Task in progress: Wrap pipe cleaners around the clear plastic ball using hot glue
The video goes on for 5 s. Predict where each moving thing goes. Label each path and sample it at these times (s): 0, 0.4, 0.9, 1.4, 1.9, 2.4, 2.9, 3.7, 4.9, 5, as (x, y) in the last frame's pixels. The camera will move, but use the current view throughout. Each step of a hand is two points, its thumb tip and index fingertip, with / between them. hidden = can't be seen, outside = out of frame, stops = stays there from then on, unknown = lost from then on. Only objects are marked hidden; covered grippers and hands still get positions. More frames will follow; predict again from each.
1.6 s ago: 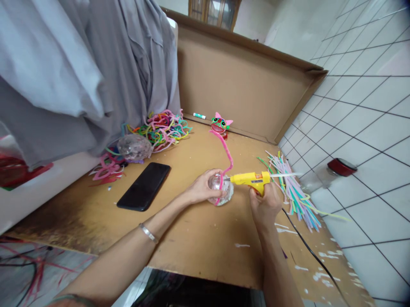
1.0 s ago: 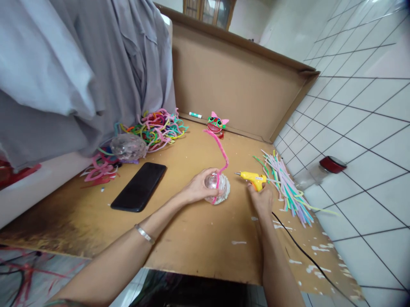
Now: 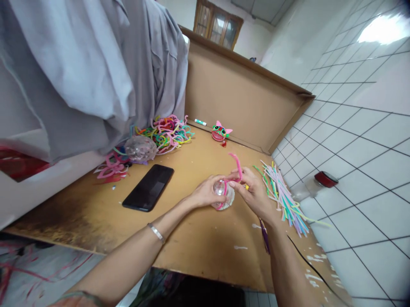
pink pipe cleaner: (236, 179) (236, 186) (235, 194) stops
left hand: (225, 200)/(226, 179) (225, 200)/(226, 180) (224, 200)/(225, 181) (224, 200)/(225, 181) (226, 200)/(225, 180) (228, 200)/(225, 182) (229, 200)/(227, 181) (225, 208)/(227, 183) stops
right hand: (232, 181)/(226, 178) (243, 183)/(233, 187) (244, 192)/(232, 194) (242, 192)/(231, 194) stops

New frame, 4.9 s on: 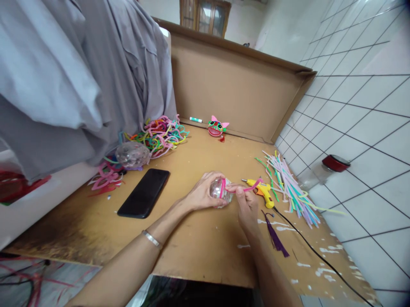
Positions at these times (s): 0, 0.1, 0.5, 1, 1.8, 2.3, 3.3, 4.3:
yellow hot glue gun: (263, 190) (263, 190) (263, 190) (263, 190) (268, 192) (260, 186) (251, 178) (251, 178)
pink pipe cleaner: (231, 190) (231, 190) (231, 190) (230, 191) (218, 177) (218, 166) (224, 173) (227, 179)
left hand: (226, 204)/(225, 180) (225, 203)/(225, 180) (226, 203)/(226, 182) (225, 200)/(225, 182) (222, 189)/(217, 177) (219, 183)/(214, 174) (224, 189)/(218, 178) (226, 192)/(220, 179)
right hand: (238, 188)/(228, 191) (238, 188)/(228, 191) (238, 188)/(227, 192) (228, 194)/(225, 189) (245, 183)/(245, 179) (256, 189)/(269, 194) (251, 185)/(256, 187) (251, 186)/(255, 189)

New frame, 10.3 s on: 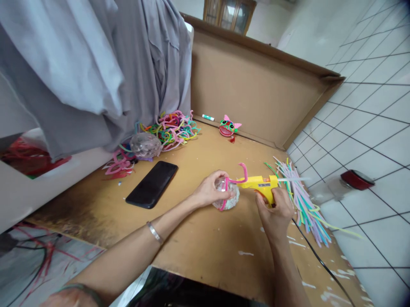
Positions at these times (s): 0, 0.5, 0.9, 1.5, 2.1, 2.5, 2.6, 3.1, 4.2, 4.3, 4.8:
yellow hot glue gun: (262, 184) (261, 184) (268, 182) (270, 192) (274, 198) stops
pink pipe cleaner: (234, 182) (236, 182) (234, 180) (232, 182) (231, 180) (236, 189) (236, 190) (237, 192) (236, 195) stops
right hand: (261, 192)/(264, 200) (259, 192)/(264, 199) (261, 189)/(268, 198) (264, 192)/(273, 198) (243, 192)/(234, 180) (244, 198)/(238, 198) (244, 199)/(238, 198) (242, 198)/(240, 198) (240, 198)/(241, 200) stops

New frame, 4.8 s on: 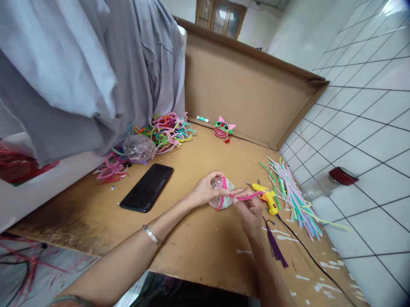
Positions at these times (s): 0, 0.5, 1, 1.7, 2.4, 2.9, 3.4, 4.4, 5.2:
clear plastic ball: (222, 193) (221, 193) (221, 193) (223, 192) (223, 191) (223, 191) (223, 191) (224, 194) (226, 202)
left hand: (229, 193)/(224, 179) (223, 178)/(224, 180) (223, 179)/(224, 179) (223, 193)/(225, 179) (227, 206)/(228, 180) (226, 204)/(229, 181) (227, 205)/(230, 184) (224, 211)/(230, 184) (227, 216)/(233, 189)

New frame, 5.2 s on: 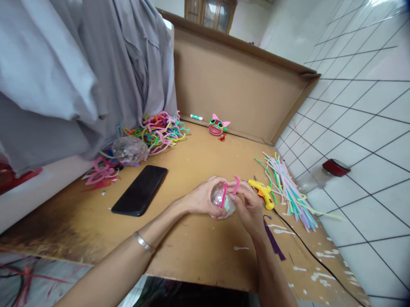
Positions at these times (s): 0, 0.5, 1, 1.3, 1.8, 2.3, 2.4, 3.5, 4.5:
yellow hot glue gun: (263, 190) (263, 190) (263, 190) (253, 183) (259, 185) (267, 178) (265, 178) (254, 182) (253, 183)
clear plastic ball: (222, 200) (224, 200) (223, 198) (217, 185) (215, 180) (218, 187) (218, 187) (221, 194) (221, 193)
pink pipe cleaner: (228, 188) (229, 188) (227, 185) (215, 174) (213, 167) (216, 173) (217, 174) (222, 180) (222, 181)
left hand: (224, 214)/(228, 187) (224, 217)/(229, 189) (223, 211)/(226, 185) (221, 192)/(215, 172) (219, 187)/(212, 170) (222, 192)/(216, 173) (222, 193)/(216, 173) (225, 202)/(222, 180) (225, 203)/(222, 179)
right hand: (232, 194)/(227, 194) (236, 194)/(237, 194) (234, 195)/(238, 189) (255, 178)/(257, 173) (257, 189)/(266, 198) (259, 183)/(267, 187) (258, 183)/(266, 188) (256, 190)/(258, 194) (256, 190)/(257, 196)

